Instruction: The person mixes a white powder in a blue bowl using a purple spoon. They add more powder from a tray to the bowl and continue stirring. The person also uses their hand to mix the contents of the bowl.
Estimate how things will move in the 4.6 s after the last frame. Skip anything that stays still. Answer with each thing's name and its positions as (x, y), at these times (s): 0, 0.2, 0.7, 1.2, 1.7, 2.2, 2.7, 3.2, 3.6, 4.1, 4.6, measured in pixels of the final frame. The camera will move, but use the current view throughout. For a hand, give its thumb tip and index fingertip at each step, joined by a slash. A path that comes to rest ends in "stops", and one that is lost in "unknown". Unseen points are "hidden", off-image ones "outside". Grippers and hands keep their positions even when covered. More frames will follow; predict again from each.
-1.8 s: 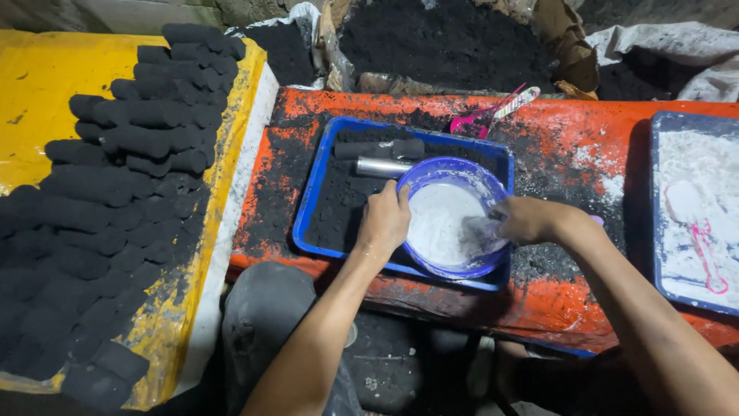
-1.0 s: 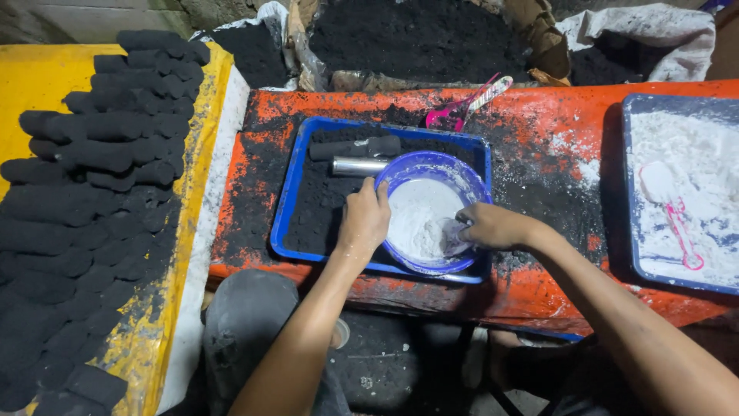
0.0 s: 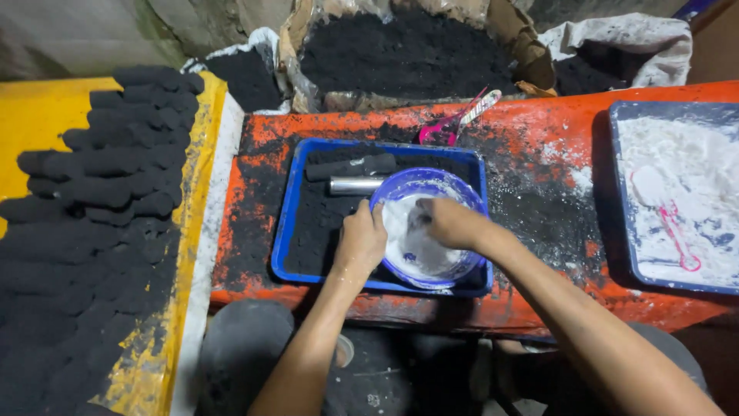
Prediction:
purple spoon: (445, 222) (497, 208) (470, 217) (451, 211) (450, 222) (511, 222) (485, 223) (484, 231) (483, 233) (472, 239) (438, 236)
right hand: (425, 230)/(421, 221) (466, 202)/(459, 192) (452, 215)/(448, 208) (429, 213)/(422, 208) (423, 230)/(413, 222) (487, 234)/(489, 232) (468, 222)/(460, 209) (463, 235)/(457, 227) (460, 235)/(457, 227) (455, 242)/(458, 238) (448, 240)/(449, 237)

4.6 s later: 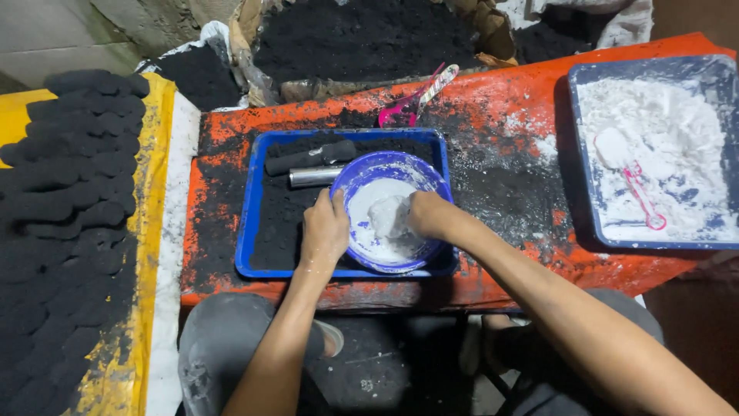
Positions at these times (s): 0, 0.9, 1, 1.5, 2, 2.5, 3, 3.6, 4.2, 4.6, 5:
purple spoon: (404, 217) (392, 221) (416, 221) (444, 172) (451, 157) (453, 161) (448, 157) (457, 175) (445, 203) (427, 188) (430, 178)
right hand: (413, 221)/(416, 217) (397, 219)/(399, 215) (387, 213)/(386, 206) (417, 180)/(397, 161) (424, 168)/(418, 159) (423, 176)/(417, 142) (420, 174)/(407, 146) (434, 184)/(430, 162) (421, 198)/(419, 187) (404, 195)/(397, 175) (413, 186)/(406, 158)

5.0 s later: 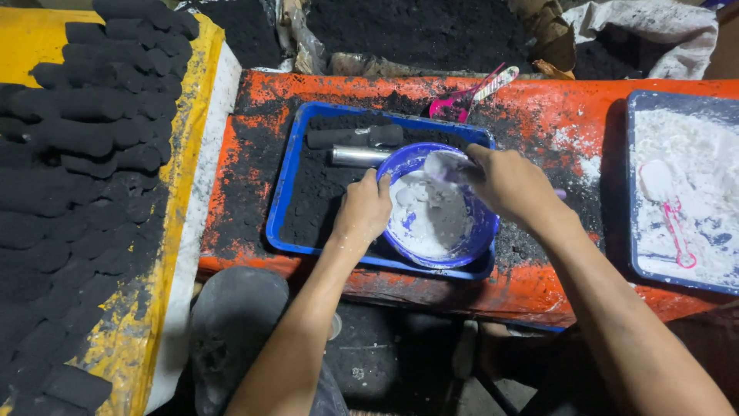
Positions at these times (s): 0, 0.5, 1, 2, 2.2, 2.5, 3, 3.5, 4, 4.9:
blue plastic bowl: (438, 205) (437, 205) (437, 204) (436, 201) (436, 200) (438, 202) (446, 198) (451, 181) (442, 141) (407, 146)
purple spoon: (491, 179) (451, 204) (433, 207) (430, 200) (440, 191) (475, 181) (512, 165) (519, 146) (557, 95) (542, 95)
left hand: (385, 177)/(382, 185) (386, 177)/(381, 185) (384, 177)/(379, 181) (383, 179)/(373, 180) (386, 178)/(377, 179) (383, 178)/(375, 178) (397, 171)/(394, 176) (394, 178)/(395, 184) (396, 173)/(403, 175) (376, 144)/(361, 166)
right hand: (473, 184)/(467, 154) (435, 226)/(427, 207) (436, 221)/(439, 220) (428, 207)/(428, 209) (433, 195)/(434, 195) (450, 175)/(458, 164) (494, 169)/(482, 144) (500, 150)/(512, 136) (577, 104)/(578, 89) (554, 110)/(564, 92)

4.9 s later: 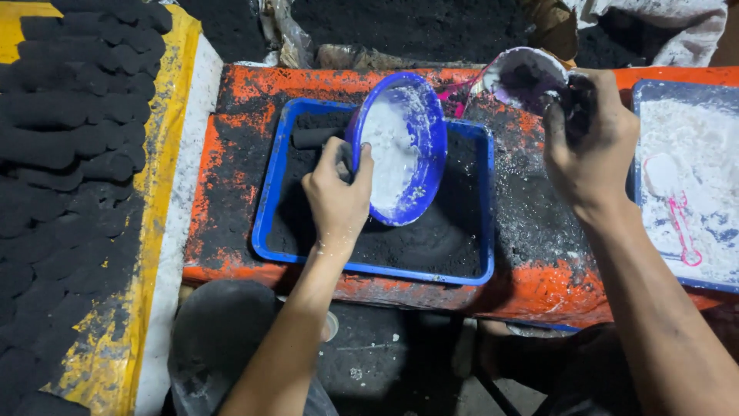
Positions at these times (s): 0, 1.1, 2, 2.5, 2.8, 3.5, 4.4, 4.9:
blue plastic bowl: (398, 148) (429, 201) (438, 97) (404, 121) (407, 130) (410, 161) (419, 200) (413, 202)
purple spoon: (545, 90) (550, 86) (538, 89) (490, 123) (484, 131) (486, 148) (496, 191) (487, 192)
left hand: (365, 147)/(349, 171) (372, 169)/(373, 185) (397, 159)/(385, 145) (380, 162)/(374, 176) (386, 163)/(379, 180) (370, 158)/(363, 169) (375, 164)/(367, 175) (368, 192)/(349, 171)
right hand: (558, 106)/(569, 87) (555, 100)/(569, 85) (550, 102)/(558, 87) (491, 155)/(492, 123) (486, 157)/(481, 129) (487, 164)/(478, 131) (475, 194)/(459, 182) (472, 189)/(469, 171)

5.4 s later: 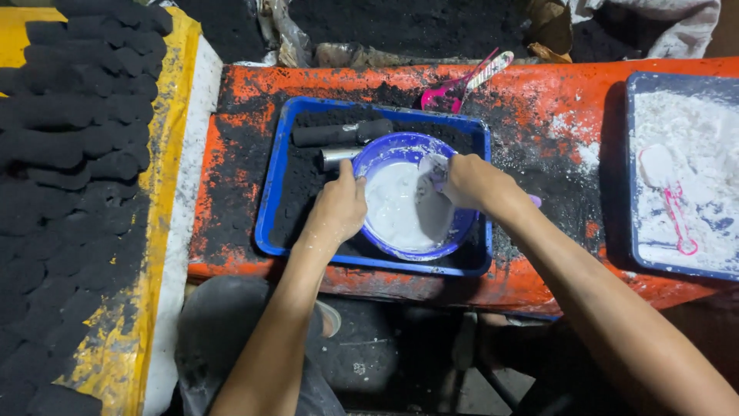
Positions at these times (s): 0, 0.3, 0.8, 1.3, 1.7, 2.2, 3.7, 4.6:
purple spoon: (476, 185) (470, 181) (462, 180) (455, 187) (432, 178) (435, 197) (437, 223) (497, 160)
right hand: (447, 187)/(456, 182) (447, 185)/(452, 185) (446, 176)/(445, 161) (439, 173)/(438, 165) (435, 184)/(437, 175) (430, 205)/(428, 197) (420, 245)/(429, 240) (457, 172)/(453, 157)

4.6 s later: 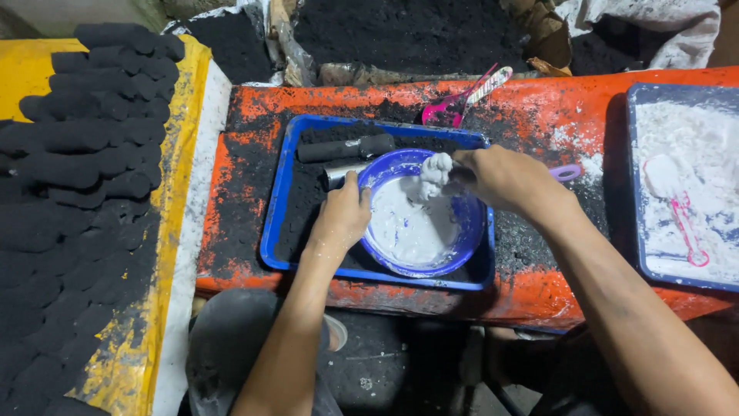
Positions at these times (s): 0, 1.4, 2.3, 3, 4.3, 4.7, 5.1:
purple spoon: (497, 173) (492, 168) (503, 158) (489, 152) (494, 176) (492, 170) (487, 191)
right hand: (457, 186)/(453, 171) (458, 174)/(466, 172) (456, 171)/(480, 164) (451, 170)/(467, 163) (446, 188)/(452, 177) (440, 176)/(453, 174) (456, 186)/(456, 168)

